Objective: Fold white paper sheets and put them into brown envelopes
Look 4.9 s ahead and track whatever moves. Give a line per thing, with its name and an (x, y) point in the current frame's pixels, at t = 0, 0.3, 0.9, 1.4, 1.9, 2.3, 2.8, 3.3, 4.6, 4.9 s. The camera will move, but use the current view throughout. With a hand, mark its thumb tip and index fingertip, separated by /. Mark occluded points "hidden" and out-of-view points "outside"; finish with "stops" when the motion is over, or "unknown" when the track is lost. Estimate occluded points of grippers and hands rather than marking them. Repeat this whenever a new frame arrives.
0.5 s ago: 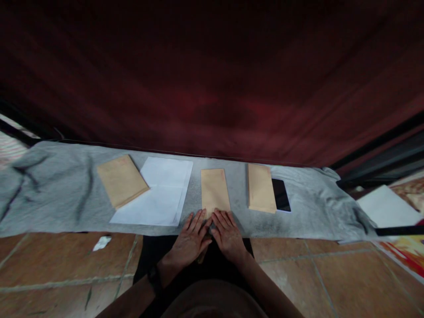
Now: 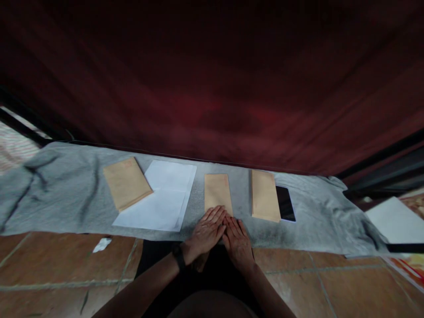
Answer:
brown envelope: (218, 195) (218, 196) (218, 199) (216, 196) (213, 199) (214, 198) (217, 196) (208, 187) (215, 199) (214, 201)
left hand: (224, 227)/(227, 213) (228, 203)/(230, 192) (227, 192)/(230, 183) (225, 214)/(230, 204) (223, 245)/(226, 223) (223, 248)/(223, 226) (211, 229)/(219, 220) (213, 206)/(214, 208) (217, 240)/(215, 222) (206, 231)/(206, 217)
right hand: (225, 235)/(223, 221) (224, 234)/(223, 219) (224, 233)/(222, 219) (226, 236)/(223, 221) (230, 233)/(224, 221) (222, 229)/(220, 215) (230, 214)/(231, 206) (237, 207)/(234, 197) (224, 240)/(224, 222) (224, 238)/(223, 220)

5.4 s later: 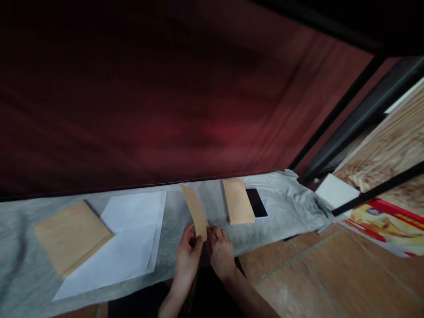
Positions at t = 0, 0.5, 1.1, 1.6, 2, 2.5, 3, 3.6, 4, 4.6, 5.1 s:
brown envelope: (196, 211) (238, 199) stops
white paper sheet: (124, 238) (124, 238) (124, 238) (124, 238) (124, 236) (122, 240) (183, 233) (192, 225) (190, 224) (191, 222) (190, 219)
left hand: (202, 233)/(196, 224) (207, 243)/(207, 240) (204, 252)/(207, 248) (200, 255)/(207, 251) (149, 265)/(136, 254) (148, 261)/(156, 241) (212, 259)/(214, 243) (183, 269)/(195, 251) (184, 266)/(195, 249) (186, 268)/(196, 246) (209, 228)/(206, 212)
right hand: (210, 239)/(206, 229) (241, 219)/(244, 226) (242, 216)/(241, 222) (242, 219)/(234, 225) (235, 226)/(231, 231) (222, 230)/(219, 233) (212, 232)/(214, 226) (215, 230)/(215, 220) (213, 228)/(213, 212) (203, 226)/(201, 214) (203, 232)/(200, 215)

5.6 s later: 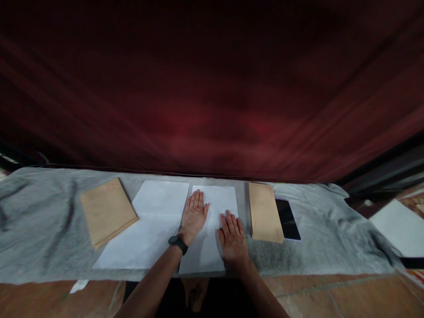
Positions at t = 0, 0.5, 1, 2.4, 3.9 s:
left hand: (208, 206)/(202, 194) (206, 206)/(202, 194) (208, 207)/(203, 194) (211, 276)/(212, 249) (201, 274)/(199, 249)
right hand: (220, 232)/(222, 217) (209, 200)/(210, 190) (223, 204)/(228, 193) (235, 250)/(233, 232) (235, 272)/(236, 250)

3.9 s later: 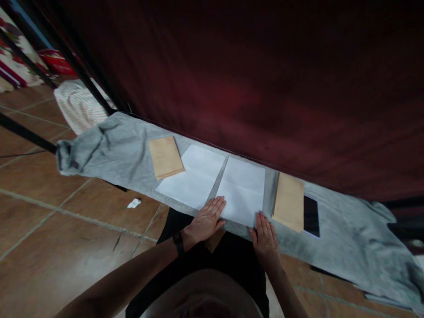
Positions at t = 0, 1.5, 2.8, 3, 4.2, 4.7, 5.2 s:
white paper sheet: (240, 189) (238, 206) (242, 193) (240, 202) (241, 191) stops
left hand: (225, 221)/(227, 205) (205, 213)/(222, 209) (221, 197)/(223, 196) (218, 207)/(224, 206) (222, 187)/(218, 187) (221, 185)/(219, 182) (242, 191)/(242, 179)
right hand: (251, 232)/(257, 217) (262, 239)/(254, 229) (263, 214)/(259, 209) (262, 222)/(257, 216) (261, 204)/(261, 197) (241, 194)/(245, 185) (245, 196)/(246, 185)

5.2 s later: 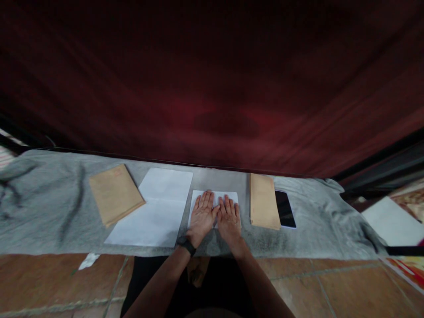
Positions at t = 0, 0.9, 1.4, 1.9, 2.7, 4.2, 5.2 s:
left hand: (216, 208)/(214, 195) (209, 208)/(205, 194) (225, 210)/(224, 197) (213, 210)/(206, 196) (208, 215)/(201, 200) (204, 232)/(201, 216) (219, 230)/(224, 227)
right hand: (221, 213)/(220, 199) (220, 204)/(223, 192) (230, 209)/(231, 197) (227, 208)/(232, 196) (217, 218)/(219, 204) (226, 222)/(230, 207) (245, 225)/(243, 214)

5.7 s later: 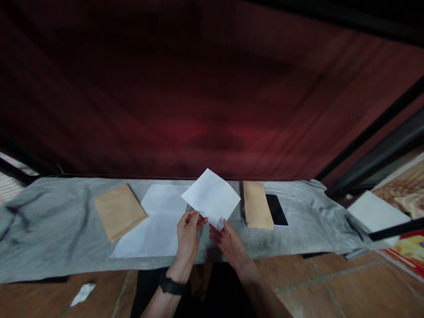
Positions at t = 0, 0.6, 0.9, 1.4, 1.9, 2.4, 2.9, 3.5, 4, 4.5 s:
white paper sheet: (211, 198) (213, 220) stops
left hand: (199, 211)/(199, 215) (215, 234)/(218, 234) (216, 230)/(211, 217) (214, 227)/(213, 218) (215, 222)/(214, 209) (212, 226)/(211, 212) (212, 227)/(211, 213) (216, 217)/(214, 205) (209, 217)/(206, 205) (209, 218)/(208, 205)
right hand: (224, 221)/(215, 223) (231, 227)/(235, 228) (230, 225)/(230, 225) (221, 226)/(218, 215) (219, 227)/(217, 215) (215, 220)/(213, 210) (218, 218)/(218, 206) (220, 216)/(218, 205) (222, 215)/(224, 204) (216, 217)/(216, 206)

